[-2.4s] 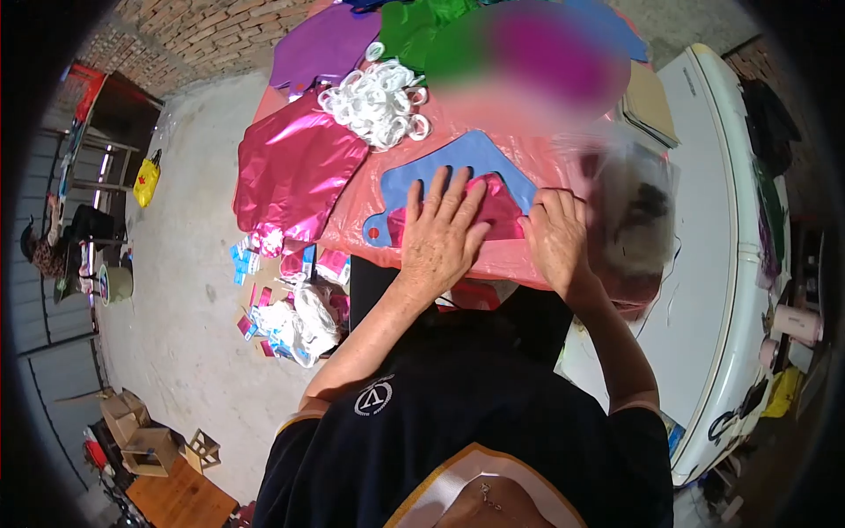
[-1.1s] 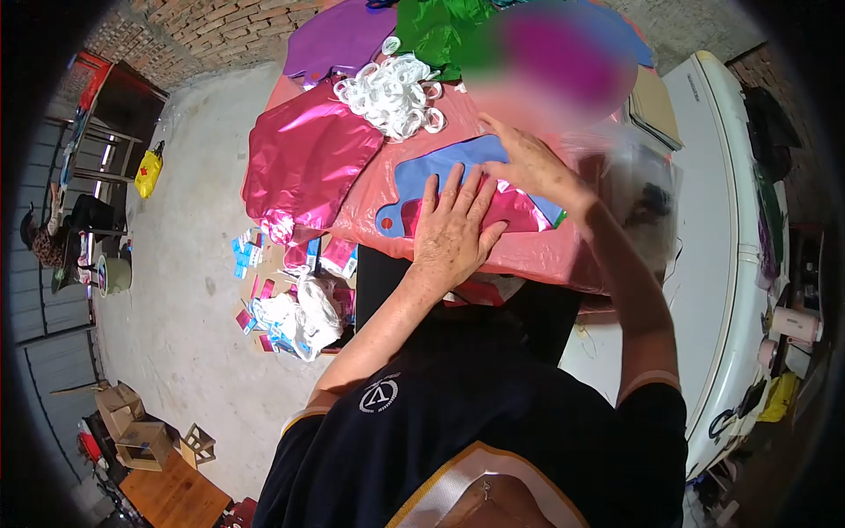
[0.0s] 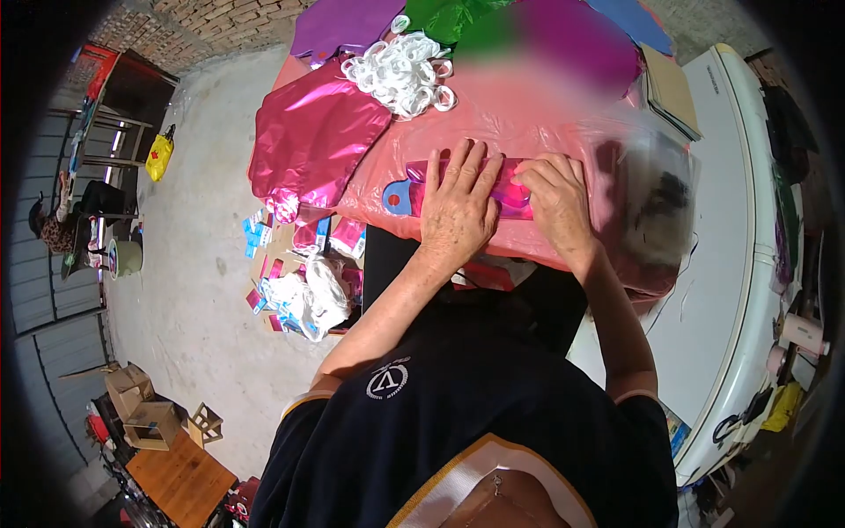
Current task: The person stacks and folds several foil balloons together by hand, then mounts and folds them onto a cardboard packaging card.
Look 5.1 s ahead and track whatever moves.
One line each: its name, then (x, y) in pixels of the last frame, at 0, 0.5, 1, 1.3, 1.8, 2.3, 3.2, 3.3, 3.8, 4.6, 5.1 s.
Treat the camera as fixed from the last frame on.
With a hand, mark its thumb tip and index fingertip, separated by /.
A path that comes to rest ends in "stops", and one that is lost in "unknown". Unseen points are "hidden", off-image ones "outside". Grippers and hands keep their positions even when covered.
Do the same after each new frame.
pink and blue foil balloon bundle: (475, 189) (497, 188) (495, 190) (494, 191) (491, 195) (494, 193) (489, 190) (489, 190) (489, 191) (486, 200) (489, 201)
left hand: (490, 199)/(500, 152) (494, 192)/(506, 155) (484, 207)/(512, 171) (485, 209)/(512, 177) (492, 210)/(506, 183) (500, 207)/(509, 179) (500, 202)/(503, 172) (498, 201)/(501, 174) (496, 198)/(502, 164) (498, 203)/(507, 165) (496, 202)/(512, 165)
right hand: (534, 185)/(522, 177) (519, 228)/(518, 198) (528, 234)/(532, 197) (544, 236)/(546, 194) (504, 237)/(514, 176) (542, 232)/(536, 219) (519, 194)/(523, 195) (521, 193)/(528, 187) (523, 196)/(524, 180) (526, 222)/(523, 208) (536, 238)/(537, 213)

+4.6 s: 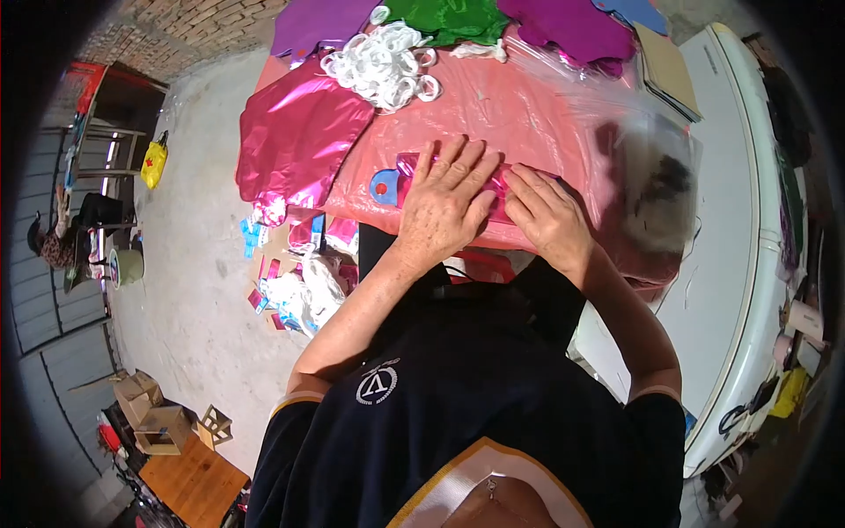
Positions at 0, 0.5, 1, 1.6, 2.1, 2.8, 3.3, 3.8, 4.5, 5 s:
pink and blue foil balloon bundle: (475, 191) (479, 192) (485, 196) (477, 214) (476, 222) (509, 178) (504, 184) (498, 164) (501, 190) (499, 186)
left hand: (488, 194)/(495, 155) (486, 193)/(501, 154) (486, 197)/(500, 152) (478, 216)/(515, 182) (477, 221)/(512, 193) (512, 176)/(545, 151) (503, 190)/(535, 159) (494, 185)/(504, 153) (506, 191)/(531, 156) (505, 182)/(528, 146)
right hand: (518, 213)/(514, 199) (530, 229)/(529, 202) (480, 255)/(506, 187) (489, 291)/(499, 240) (501, 271)/(475, 253) (521, 231)/(504, 203) (531, 244)/(513, 224) (506, 142)/(515, 143) (530, 234)/(518, 213) (539, 237)/(522, 220)

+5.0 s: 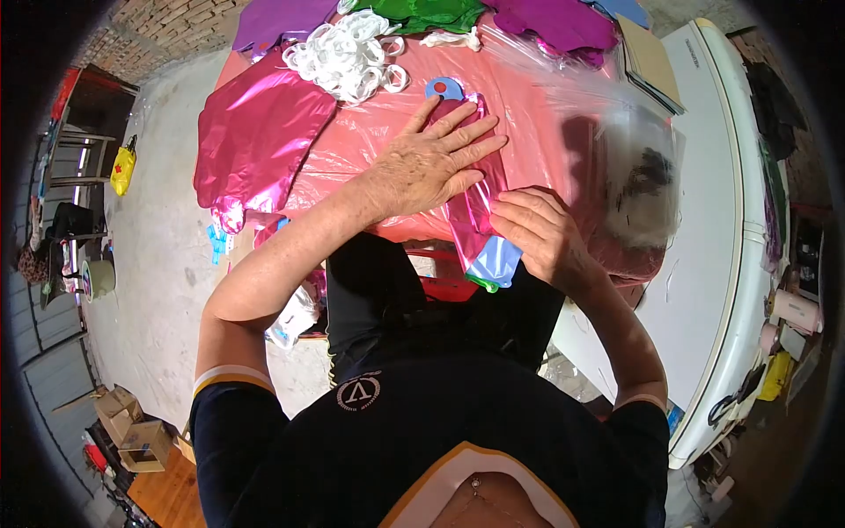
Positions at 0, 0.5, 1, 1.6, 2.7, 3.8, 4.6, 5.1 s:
pink and blue foil balloon bundle: (473, 182) (474, 177) (478, 152) (464, 146) (452, 146) (446, 152) (458, 150) (463, 148)
left hand: (478, 177)/(503, 138) (480, 189)/(505, 139) (462, 171)/(478, 142) (463, 174)/(481, 145) (450, 202)/(458, 176) (460, 196)/(445, 173) (492, 240)/(474, 172) (485, 176)/(486, 139)
right hand: (516, 236)/(498, 218) (506, 242)/(475, 219) (495, 137)/(497, 144) (482, 114)/(486, 117) (458, 112)/(473, 112) (452, 122)/(466, 116) (492, 138)/(505, 131) (502, 156)/(513, 159)

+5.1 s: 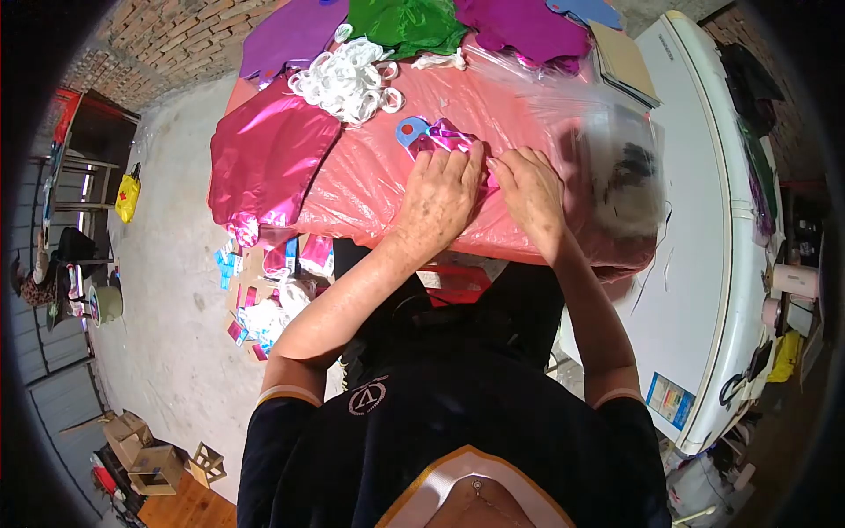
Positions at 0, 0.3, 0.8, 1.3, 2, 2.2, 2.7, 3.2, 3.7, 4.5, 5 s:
pink and blue foil balloon bundle: (457, 158) (457, 157) (464, 170) (455, 177) (452, 225) (452, 219) (457, 192) (453, 185) (454, 190) (458, 193) (456, 181)
left hand: (478, 182)/(476, 148) (475, 181)/(475, 154) (463, 207)/(484, 180) (443, 211)/(462, 182) (461, 217)/(479, 170) (466, 214)/(491, 169) (466, 189)/(502, 154) (431, 192)/(453, 151) (437, 192)/(463, 153) (447, 198)/(472, 165) (437, 198)/(455, 161)
right hand: (492, 163)/(503, 165) (493, 162)/(504, 167) (481, 210)/(489, 218) (471, 166)/(459, 142) (476, 277)/(479, 218) (490, 254)/(471, 225) (492, 223)/(475, 204) (492, 225)/(475, 206) (485, 223)/(472, 203) (493, 225)/(473, 207) (468, 177)/(474, 167)

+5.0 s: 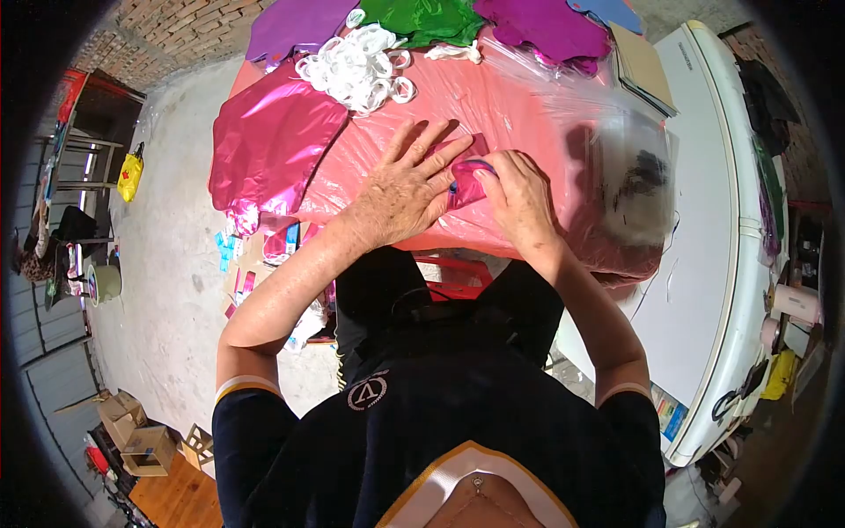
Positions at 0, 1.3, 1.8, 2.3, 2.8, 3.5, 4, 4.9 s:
pink and blue foil balloon bundle: (465, 178) (460, 167) (464, 201) (462, 205) (439, 240) (413, 228) (337, 227) (448, 139)
cardboard packaging card: (643, 67) (643, 67) (635, 60) (653, 46) (473, 153) (481, 155) (481, 155) (493, 162)
small white ribbon coil: (355, 17) (355, 17) (355, 17) (355, 17) (355, 17) (355, 17) (357, 19) (495, 129)
left hand: (444, 194)/(465, 157) (464, 223)/(468, 182) (440, 249)/(466, 218) (438, 250)/(467, 221) (414, 273)/(438, 247) (389, 214)/(388, 209) (306, 214)/(312, 201) (471, 118)/(474, 110)
right hand: (477, 174)/(484, 165) (481, 166)/(492, 149) (623, 57)/(660, 58) (637, 46)/(676, 44) (495, 209)/(478, 150) (489, 97)/(479, 84) (360, 9)/(368, 5) (553, 164)/(556, 144)

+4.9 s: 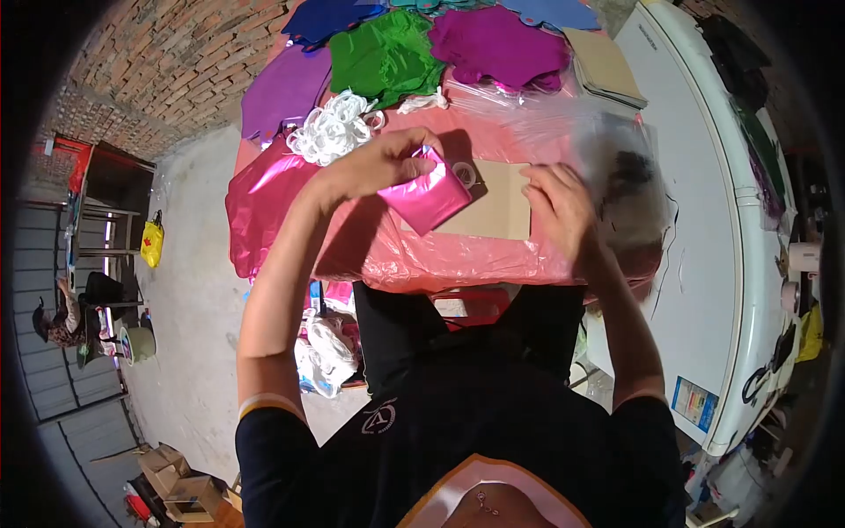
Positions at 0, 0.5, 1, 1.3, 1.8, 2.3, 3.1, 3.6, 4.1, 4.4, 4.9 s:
pink and blue foil balloon bundle: (424, 193) (430, 192) (465, 199) (483, 206) (482, 208) (476, 205) (489, 204) (489, 205) (492, 206) (493, 208) (486, 210)
small white ribbon coil: (463, 174) (476, 191) hidden hidden hidden hidden hidden hidden hidden hidden hidden
left hand: (439, 170)/(443, 160) (452, 175)/(457, 169) (490, 186)/(491, 178) (508, 192)/(514, 176) (502, 188)/(522, 159) (493, 232)/(492, 183) (495, 230)/(492, 181) (496, 230)/(488, 178) (501, 219)/(488, 175) (502, 221)/(489, 177) (500, 220)/(497, 175)
right hand: (527, 193)/(526, 173) (488, 212)/(482, 199) (541, 231)/(549, 207) (517, 229)/(533, 199) (507, 228)/(513, 201) (507, 225)/(508, 203) (509, 191)/(511, 171) (508, 189)/(509, 175) (500, 177)/(503, 171) (498, 172)/(506, 164) (522, 214)/(523, 192)

